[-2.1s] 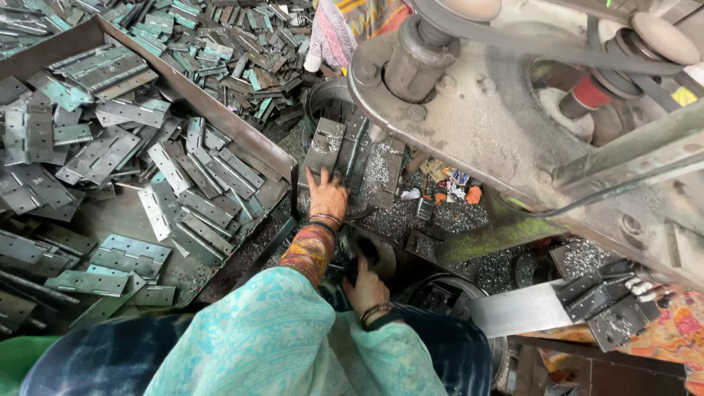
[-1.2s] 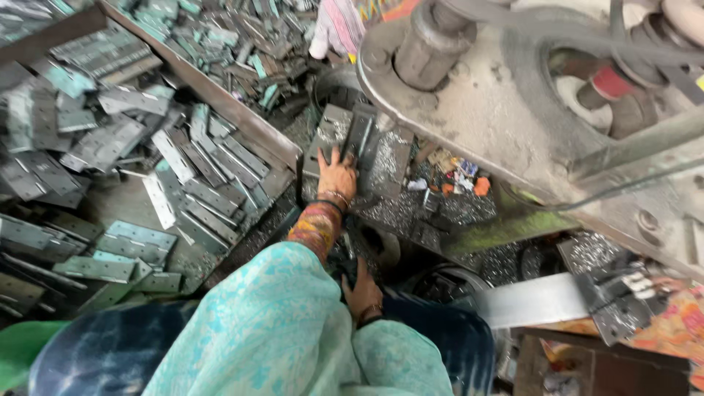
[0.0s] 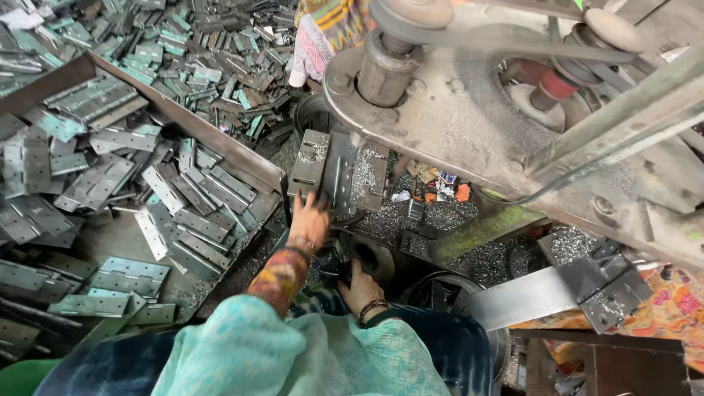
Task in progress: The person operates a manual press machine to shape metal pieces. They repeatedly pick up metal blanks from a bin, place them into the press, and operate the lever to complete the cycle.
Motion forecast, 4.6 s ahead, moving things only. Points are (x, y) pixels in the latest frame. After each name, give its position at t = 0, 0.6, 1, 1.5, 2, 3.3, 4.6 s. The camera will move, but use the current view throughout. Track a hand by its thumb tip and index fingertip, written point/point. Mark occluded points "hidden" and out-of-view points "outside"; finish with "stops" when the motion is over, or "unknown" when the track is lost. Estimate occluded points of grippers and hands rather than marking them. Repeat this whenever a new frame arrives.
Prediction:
bent metal press lever with black grip: (344, 265) (347, 247) (335, 248) (338, 256) (341, 262) (340, 268) (339, 260)
steel hinge with holes: (341, 183) (334, 191) (353, 200) (335, 190) (337, 172) (338, 159) (339, 151)
steel hinge with holes: (202, 253) (202, 253) (202, 253) (202, 253) (202, 253) (202, 253) (175, 257)
left hand: (325, 217)/(325, 205) (319, 217)/(313, 213) (328, 187)/(325, 178) (322, 227)/(325, 209) (326, 210)/(327, 201) (333, 191)/(330, 187) (196, 256)/(159, 262)
right hand: (339, 284)/(355, 258) (346, 256)/(358, 240) (376, 210)/(379, 208) (338, 245)/(344, 217) (335, 287)/(352, 263) (336, 285)/(353, 258) (338, 283)/(350, 256)

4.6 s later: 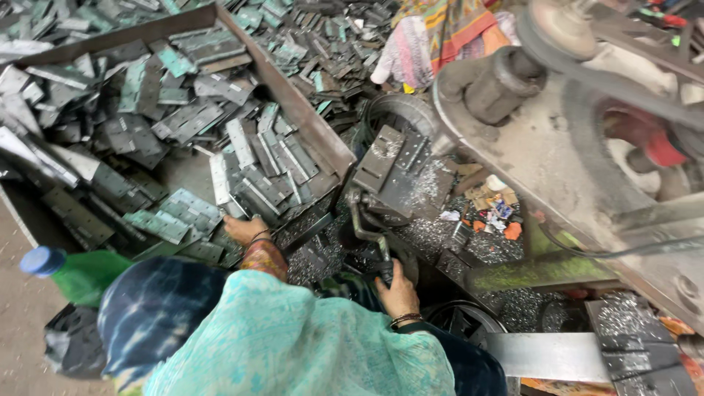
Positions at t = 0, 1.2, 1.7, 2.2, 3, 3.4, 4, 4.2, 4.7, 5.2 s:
steel hinge with holes: (234, 211) (404, 174) (411, 161) (409, 168) (407, 163) (413, 158) (414, 160) (412, 161) (418, 152) (402, 174)
left hand: (252, 215)/(220, 212) (378, 206)/(390, 198) (391, 195)/(391, 190) (395, 201)/(391, 196) (391, 197)/(393, 189) (397, 190)/(399, 181) (394, 196)/(396, 187) (392, 197)/(396, 187) (405, 179)/(405, 172) (382, 205)/(382, 197)

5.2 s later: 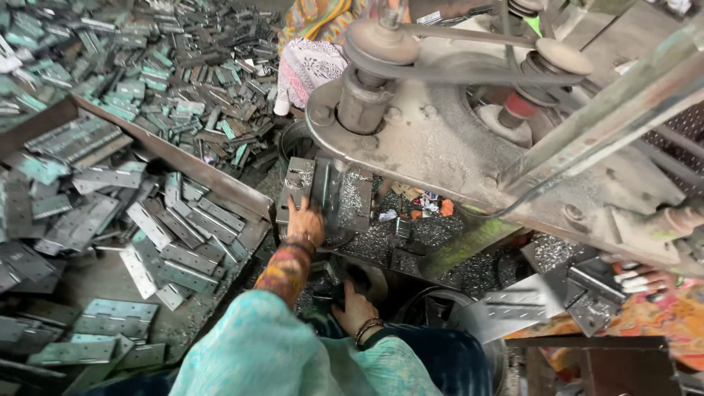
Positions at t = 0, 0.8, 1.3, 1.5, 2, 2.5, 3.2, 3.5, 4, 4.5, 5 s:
bent metal press lever with black grip: (336, 286) (346, 276) (340, 273) (339, 278) (338, 288) (339, 279) (338, 276) (336, 292) (333, 288) (338, 283) (331, 294)
steel hinge with holes: (328, 189) (332, 205) (357, 209) (337, 221) (325, 199) (326, 198) (325, 186) (329, 186) (328, 180) (328, 175) (325, 171)
left hand: (318, 225)/(316, 217) (314, 233)/(314, 221) (315, 204)/(308, 186) (306, 236)/(311, 204) (312, 236)/(316, 221) (317, 232)/(318, 224) (320, 219)/(317, 216) (323, 217)/(323, 205) (327, 202)/(324, 197) (321, 213)/(321, 205) (322, 208)/(321, 199)
right hand: (334, 307)/(346, 282) (342, 289)/(354, 267) (373, 230)/(382, 216) (342, 246)/(335, 230) (332, 315)/(350, 283) (336, 302)/(351, 282) (337, 301)/(351, 276) (334, 309)/(351, 284) (332, 310)/(348, 281) (337, 311)/(352, 282) (330, 309)/(344, 283)

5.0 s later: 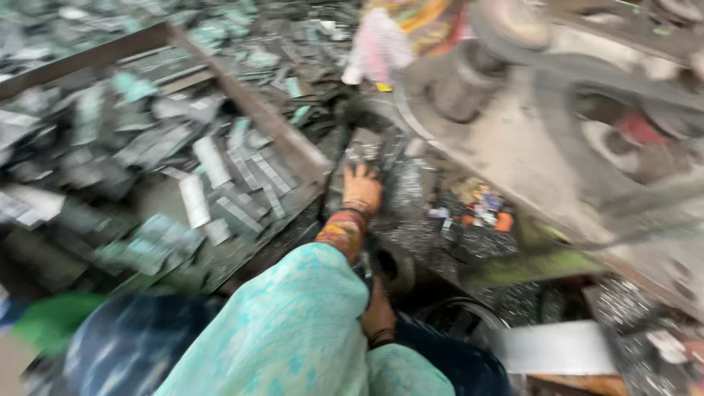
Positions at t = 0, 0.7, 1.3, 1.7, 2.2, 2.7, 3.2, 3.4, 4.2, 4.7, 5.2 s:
bent metal press lever with black grip: (366, 275) (370, 256) (371, 262) (381, 260) (384, 261) (383, 264) (382, 275) (381, 260) (380, 271) (378, 266) (371, 274)
steel hinge with holes: (238, 213) (238, 213) (219, 210) (348, 192) (381, 188) (382, 181) (385, 180) (388, 166) stops
left hand: (378, 187)/(378, 178) (253, 220)/(228, 218) (241, 214)/(205, 216) (343, 203)/(327, 182) (367, 203)/(354, 181) (369, 213)/(370, 197) (367, 206)/(371, 195) (370, 199)/(370, 189) (370, 190)/(377, 176) (376, 180)/(377, 171) (379, 178)/(377, 171)

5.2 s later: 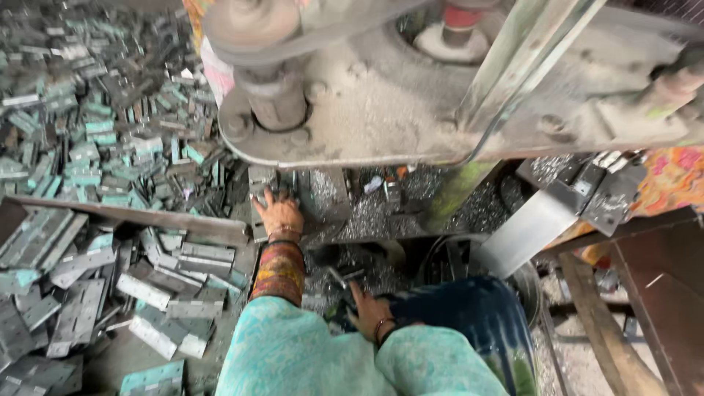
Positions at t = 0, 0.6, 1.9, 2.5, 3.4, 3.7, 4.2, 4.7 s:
bent metal press lever with black grip: (344, 287) (341, 272) hidden (348, 282) (343, 276) (351, 277) (353, 291) (349, 284)
steel hinge with holes: (295, 185) (306, 213) (305, 210) (301, 201) (299, 198) (301, 188) (302, 204) (300, 192)
left hand: (296, 204)/(292, 198) (300, 261)/(301, 247) (306, 253)/(302, 229) (314, 234)/(303, 225) (310, 238)/(306, 227) (307, 236)/(305, 224) (311, 235)/(307, 221) (302, 224)/(300, 214)
right hand: (349, 311)/(354, 279) (347, 298)/(351, 264) (332, 249)/(316, 229) (351, 304)/(360, 274) (349, 304)/(357, 277) (353, 303)/(361, 275) (355, 309)/(362, 279) (349, 297)/(356, 267)

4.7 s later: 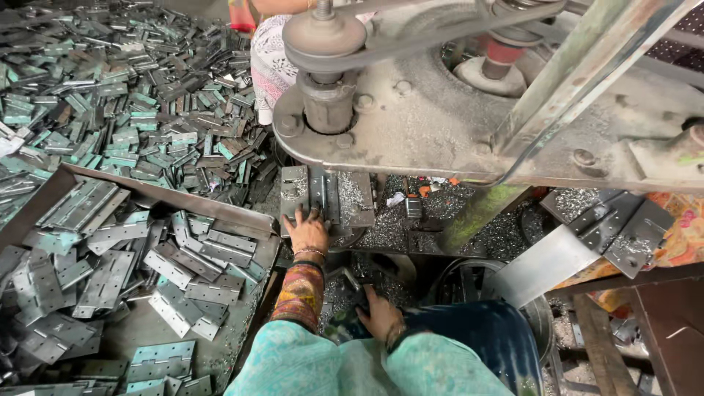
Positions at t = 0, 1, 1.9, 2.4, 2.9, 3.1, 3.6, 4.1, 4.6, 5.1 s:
steel hinge with holes: (322, 195) (322, 188) (323, 190) (324, 189) (323, 191) (323, 190) (322, 185) (323, 184) (327, 174) (327, 174)
left hand: (320, 225)/(320, 216) (322, 225)/(320, 223) (321, 229)/(322, 217) (328, 221)/(325, 211) (323, 218)/(321, 208) (321, 213)/(322, 200) (320, 206)/(318, 197) (321, 207)/(319, 198) (282, 256)/(270, 239) (196, 311)/(173, 318)

